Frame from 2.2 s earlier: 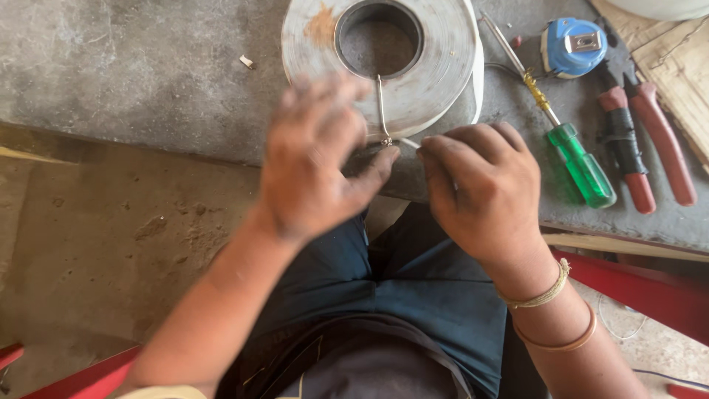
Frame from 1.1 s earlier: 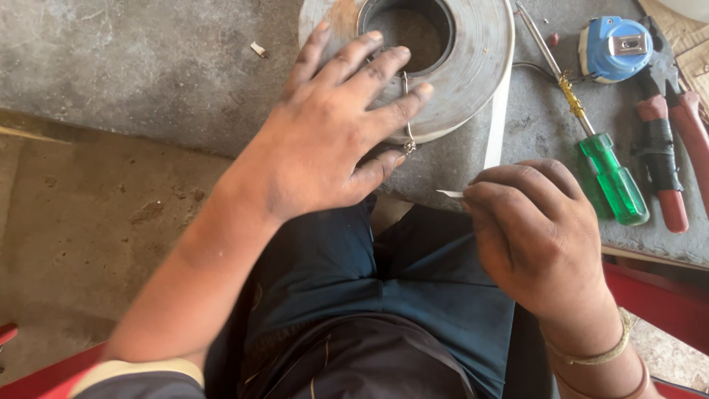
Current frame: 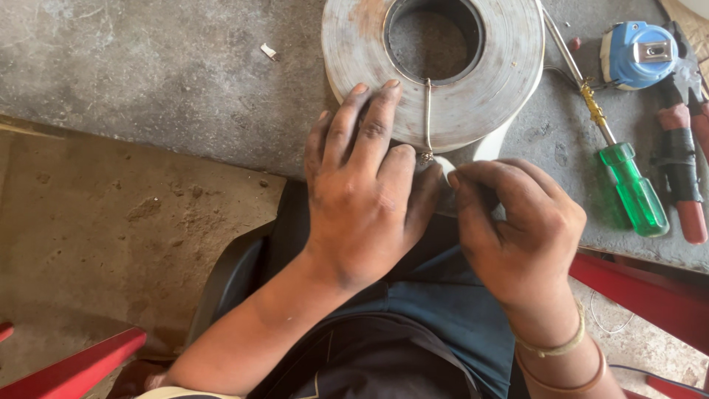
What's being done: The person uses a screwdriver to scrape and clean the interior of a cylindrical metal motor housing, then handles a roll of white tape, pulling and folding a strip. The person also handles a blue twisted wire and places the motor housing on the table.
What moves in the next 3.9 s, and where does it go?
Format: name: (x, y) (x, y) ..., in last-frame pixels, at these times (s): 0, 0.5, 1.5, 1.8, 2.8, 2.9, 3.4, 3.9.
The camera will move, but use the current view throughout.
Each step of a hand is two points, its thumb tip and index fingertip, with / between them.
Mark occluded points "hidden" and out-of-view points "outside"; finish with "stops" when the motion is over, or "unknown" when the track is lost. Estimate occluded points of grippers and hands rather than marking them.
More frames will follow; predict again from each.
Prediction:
left hand: (437, 166)/(400, 167) (434, 161)/(405, 163) (406, 169)/(400, 150) (392, 153)/(390, 139) (388, 139)/(386, 137) (381, 146)/(382, 141) (405, 151)/(376, 150) (410, 153)/(383, 158)
right hand: (462, 176)/(464, 173) (453, 166)/(453, 162) (444, 165)/(458, 144) (466, 165)/(459, 148) (495, 154)/(489, 162) (492, 151)/(483, 160) (485, 151)/(481, 162) (479, 153)/(476, 164)

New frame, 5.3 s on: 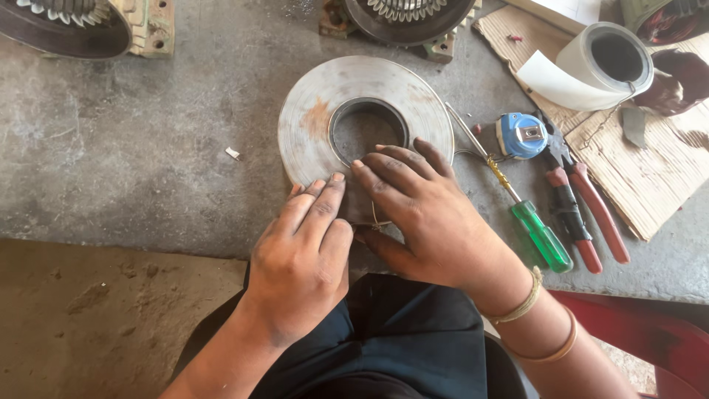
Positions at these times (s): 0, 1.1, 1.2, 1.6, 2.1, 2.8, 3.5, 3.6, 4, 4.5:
large flat roll of white tape: (367, 135) (366, 136) (366, 135) (364, 135) (361, 138) (352, 142) (357, 142) (358, 142) stops
left hand: (335, 227)/(335, 230) (334, 225)/(333, 225) (335, 227)/(334, 225) (339, 230)/(336, 224) (334, 235)/(330, 227) (326, 248)/(318, 236) (335, 241)/(328, 231) (336, 237)/(327, 232) (338, 229)/(332, 232) (341, 228)/(333, 229)
right hand: (363, 238)/(355, 162) (382, 248)/(363, 146) (378, 250)/(353, 152) (374, 243)/(351, 150) (368, 253)/(356, 170) (366, 251)/(361, 178) (371, 243)/(372, 164) (371, 244)/(376, 166) (380, 242)/(375, 166) (397, 236)/(373, 162)

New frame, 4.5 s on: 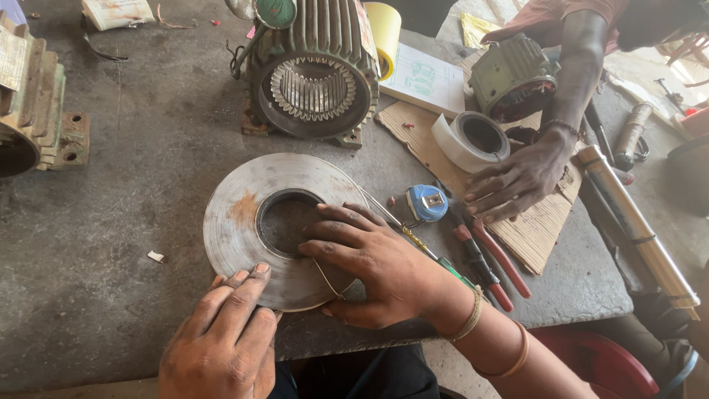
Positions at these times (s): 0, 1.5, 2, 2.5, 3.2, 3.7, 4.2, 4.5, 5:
left hand: (276, 316)/(269, 318) (263, 318)/(248, 328) (275, 326)/(254, 301) (289, 347)/(251, 302) (329, 326)/(297, 265) (316, 310)/(285, 246) (210, 273)/(200, 232) (171, 191)/(71, 104) (298, 215)/(258, 153)
right hand: (333, 314)/(301, 246) (676, 210)/(696, 224) (519, 209)/(552, 167) (374, 305)/(381, 283) (363, 303)/(365, 285) (350, 296)/(373, 223) (445, 278)/(457, 218) (438, 202)/(450, 134) (307, 225)/(319, 160)

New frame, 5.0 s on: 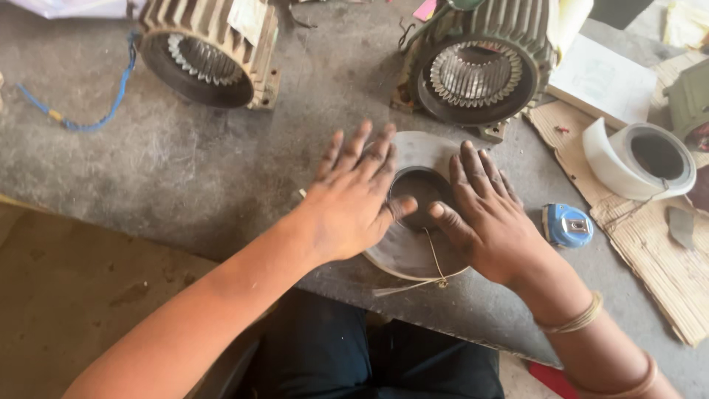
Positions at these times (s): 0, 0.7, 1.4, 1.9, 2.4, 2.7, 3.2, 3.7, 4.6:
large flat roll of white tape: (421, 201) (417, 203) (517, 125) (421, 214) (421, 214) (421, 214) (423, 211) (422, 208) (419, 203)
left hand: (426, 195)/(404, 130) (410, 179)/(397, 133) (481, 113)/(500, 15) (305, 249)/(325, 221) (400, 168)/(391, 70) (411, 166)/(388, 105) (409, 207)/(390, 135) (381, 266)/(391, 209) (393, 286)/(411, 234)
right hand: (428, 208)/(456, 149) (485, 237)/(508, 209) (527, 213)/(557, 159) (426, 369)/(454, 256) (649, 336)/(695, 154) (429, 208)/(464, 156) (436, 231)/(467, 164) (493, 281)/(519, 241) (477, 279)/(492, 258)

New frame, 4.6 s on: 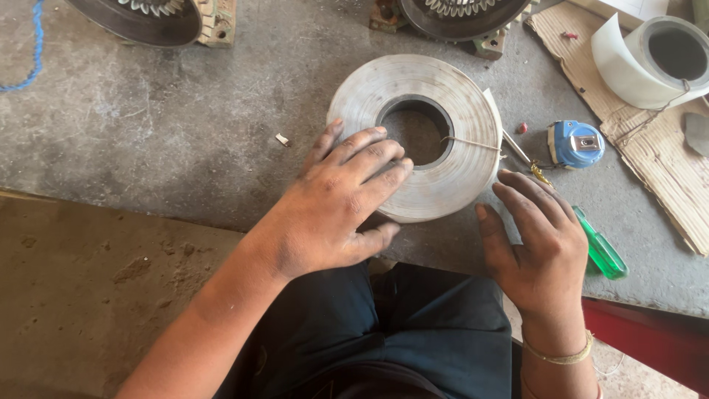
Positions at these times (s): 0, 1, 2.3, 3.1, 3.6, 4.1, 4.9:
large flat roll of white tape: (413, 133) (410, 135) (403, 144) (411, 134) (410, 135) (401, 140) (403, 141)
left hand: (393, 227)/(407, 169) (474, 216)/(457, 124) (463, 193)/(447, 135) (471, 204)/(451, 142) (472, 203)/(453, 139) (462, 226)/(447, 161) (495, 204)/(450, 161)
right hand: (482, 208)/(496, 185) (484, 241)/(500, 185) (513, 189)/(528, 152) (492, 206)/(485, 187) (509, 192)/(511, 171) (495, 151)/(486, 167) (506, 156)/(519, 175)

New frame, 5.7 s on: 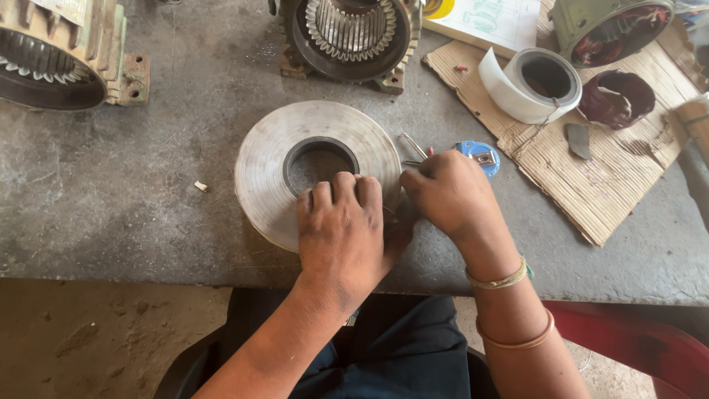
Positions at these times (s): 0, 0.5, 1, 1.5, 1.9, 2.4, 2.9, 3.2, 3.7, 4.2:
green-handled screwdriver: (417, 149) (417, 149) (417, 149) (417, 149) (417, 149) (417, 149) (463, 215) (462, 224) (475, 281) (481, 288)
left hand: (405, 226)/(364, 192) (401, 238)/(372, 190) (392, 226)/(369, 182) (406, 241)/(367, 173) (383, 243)/(348, 178) (362, 263)/(332, 214) (341, 318)/(325, 281) (340, 324)/(325, 288) (339, 314)/(324, 284) (331, 310)/(314, 283)
right hand: (409, 173)/(420, 186) (412, 163)/(422, 176) (408, 157)/(413, 177) (367, 156)/(409, 182) (386, 153)/(400, 183) (463, 202)/(466, 182) (479, 250)/(499, 226) (476, 255)/(492, 239) (494, 305)/(503, 297) (502, 315)/(518, 304)

